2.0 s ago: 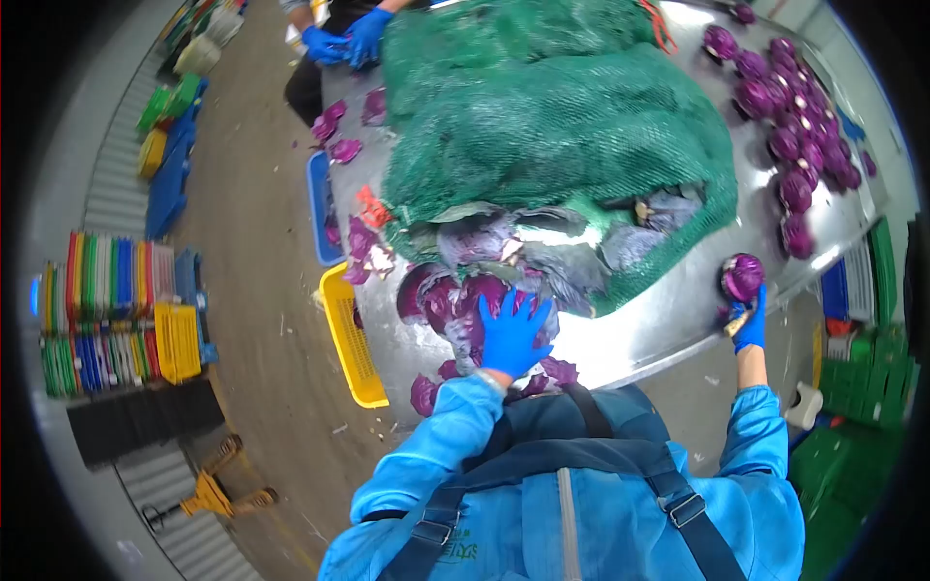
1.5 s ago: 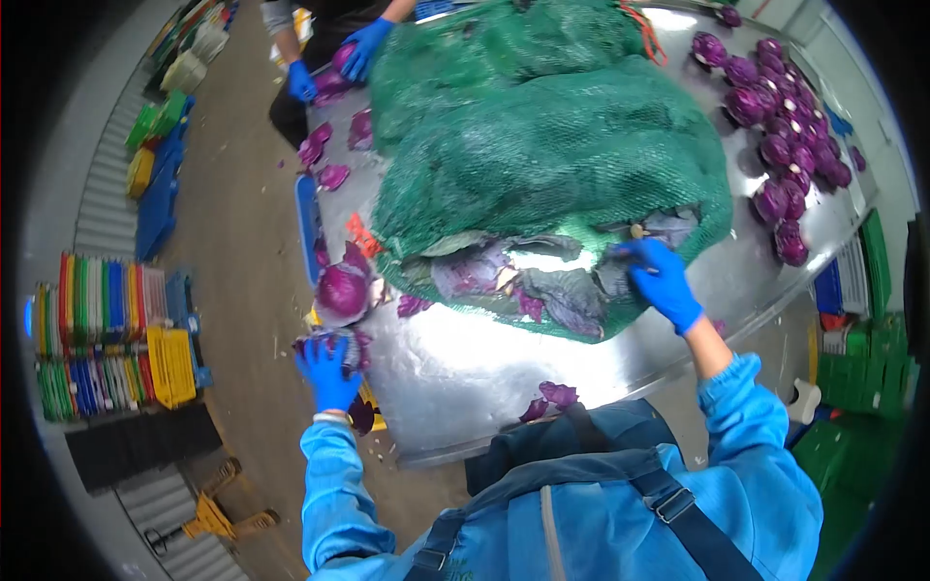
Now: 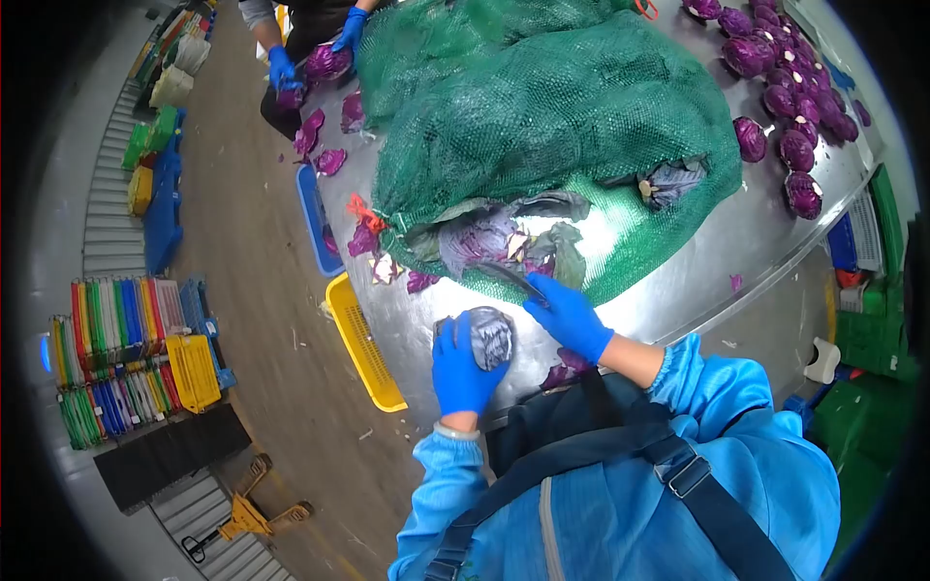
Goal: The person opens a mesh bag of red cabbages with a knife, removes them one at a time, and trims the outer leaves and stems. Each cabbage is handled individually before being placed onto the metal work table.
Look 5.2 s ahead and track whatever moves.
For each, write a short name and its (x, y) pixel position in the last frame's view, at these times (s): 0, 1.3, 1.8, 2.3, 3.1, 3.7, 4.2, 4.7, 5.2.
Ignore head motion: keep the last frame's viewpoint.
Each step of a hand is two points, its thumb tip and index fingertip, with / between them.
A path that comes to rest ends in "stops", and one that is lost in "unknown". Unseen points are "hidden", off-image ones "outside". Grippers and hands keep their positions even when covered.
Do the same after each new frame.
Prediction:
knife: (514, 282) (508, 293) (508, 315) (501, 325) (494, 315) (489, 307) (501, 276) (508, 313) (541, 276)
red cabbage: (482, 338) (494, 339) (502, 337) (487, 348) (494, 357) (493, 328) (506, 351) (509, 354) (483, 356)
left hand: (503, 358)/(462, 315) (495, 368)/(469, 316) (528, 353)/(468, 324) (501, 365)/(444, 331) (465, 372)/(444, 357) (513, 339)/(465, 316) (512, 379)/(478, 344) (421, 348)/(416, 347) (455, 359)/(472, 337)
right hand: (529, 312)/(527, 288) (514, 331)/(515, 297) (523, 332)/(515, 313) (510, 345)/(507, 321) (497, 340)/(498, 304) (506, 321)/(498, 303) (514, 294)/(514, 271) (519, 368)/(518, 314) (555, 307)/(553, 287)

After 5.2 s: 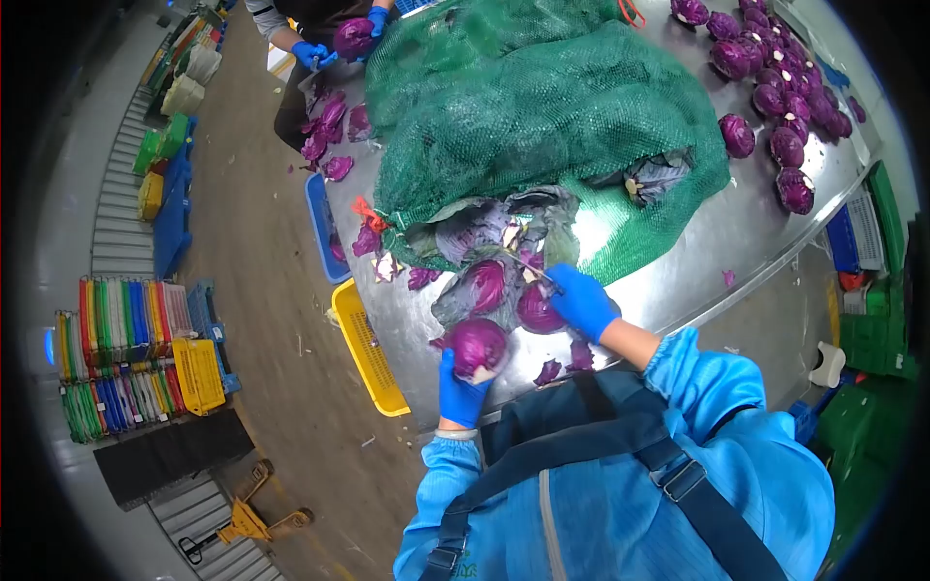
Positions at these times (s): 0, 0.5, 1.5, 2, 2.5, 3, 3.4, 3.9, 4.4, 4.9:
knife: (532, 270) (501, 284) (524, 267) (537, 257) (554, 284) (524, 278) (512, 335) (566, 222) (552, 254) (533, 295)
red cabbage: (477, 349) (491, 333) (495, 333) (519, 302) (548, 329) (514, 313) (518, 321) (518, 319) (503, 307) (516, 321)
left hand: (449, 350)/(467, 331) (517, 353)/(464, 309) (518, 355)/(469, 315) (514, 330)/(483, 300) (501, 327)/(499, 317) (511, 332)/(482, 291) (532, 347)/(488, 298) (501, 351)/(483, 300) (486, 332)/(465, 290) (515, 364)/(486, 276)
right hand: (546, 300)/(544, 281) (510, 309)/(511, 298) (514, 277)/(516, 260) (536, 306)/(534, 296) (558, 332)/(553, 314) (530, 334)/(525, 272) (532, 345)/(531, 304) (567, 247)/(575, 230) (563, 248)/(568, 241) (545, 321)/(532, 288)

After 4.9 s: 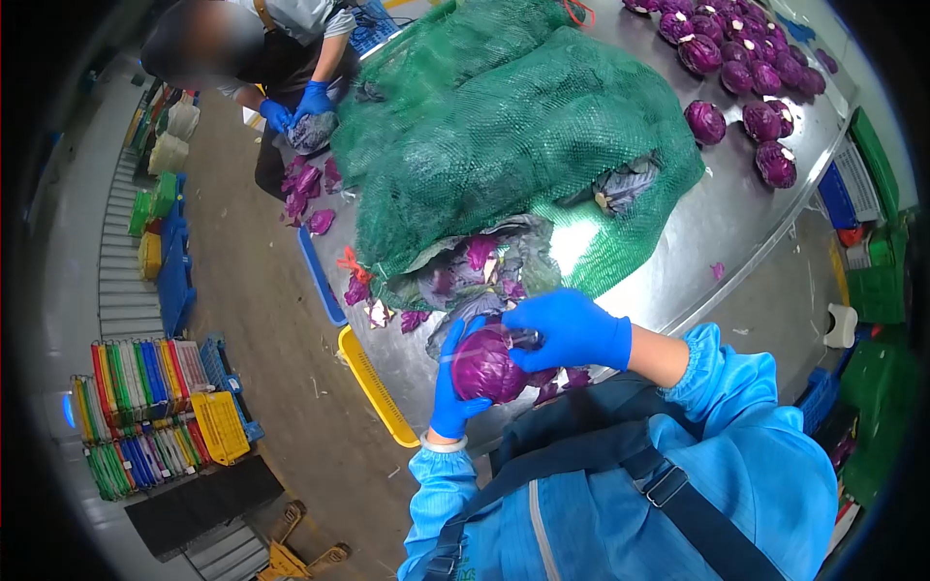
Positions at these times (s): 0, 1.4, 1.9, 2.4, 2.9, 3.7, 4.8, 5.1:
knife: (506, 334) (746, 177) (647, 126) (577, 292) (533, 325) (471, 368) (446, 359) (426, 342)
red cabbage: (490, 365) (730, 144) stops
red cabbage: (626, 186) (626, 186) (602, 181) (522, 271) (460, 351) (441, 380) (433, 386) (421, 370)
pile of loose cabbage leaves: hidden (351, 336) hidden hidden hidden (367, 375) stops
left hand: (496, 402)/(462, 320) (388, 373)/(375, 356) (568, 192)/(565, 170) (525, 320)/(481, 269) (479, 360)/(451, 342) (474, 392)/(415, 376) (460, 406)/(404, 376) (452, 371)/(399, 367)
right hand: (521, 358)/(504, 328) (722, 170)/(722, 163) (636, 144)/(635, 119) (580, 319)/(566, 275) (480, 371)/(466, 324) (504, 379)/(486, 362) (458, 373)/(447, 352) (447, 354)/(434, 339)

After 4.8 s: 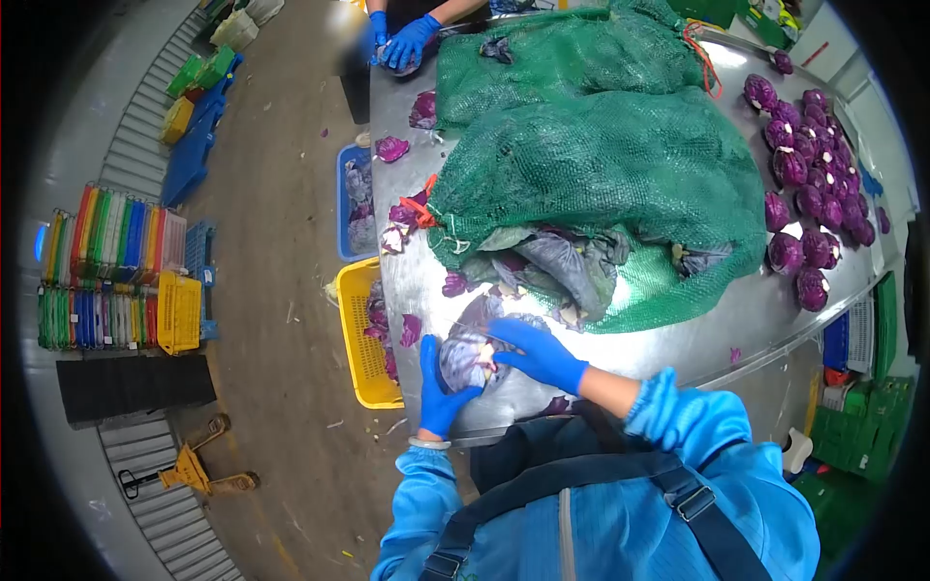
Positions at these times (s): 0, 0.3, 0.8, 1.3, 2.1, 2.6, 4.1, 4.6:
knife: (491, 338) (471, 314) hidden hidden hidden hidden hidden (575, 330)
red cabbage: (469, 362) (463, 338) (455, 340) (499, 375) (500, 346) (504, 356) (497, 384) (527, 355)
left hand: (480, 390)/(431, 339) (485, 352)/(429, 328) (470, 343)/(423, 322) (500, 401)/(475, 351) (521, 362)/(460, 332) (508, 378)/(466, 335) (504, 394)/(470, 357) (508, 382)/(496, 343)
right hand: (499, 357)/(494, 332) (489, 334)/(480, 314) (477, 325)/(460, 306) (511, 291)/(510, 276) (510, 332)/(507, 317) (511, 354)/(505, 331) (550, 310)/(557, 314) (563, 359)/(561, 358)

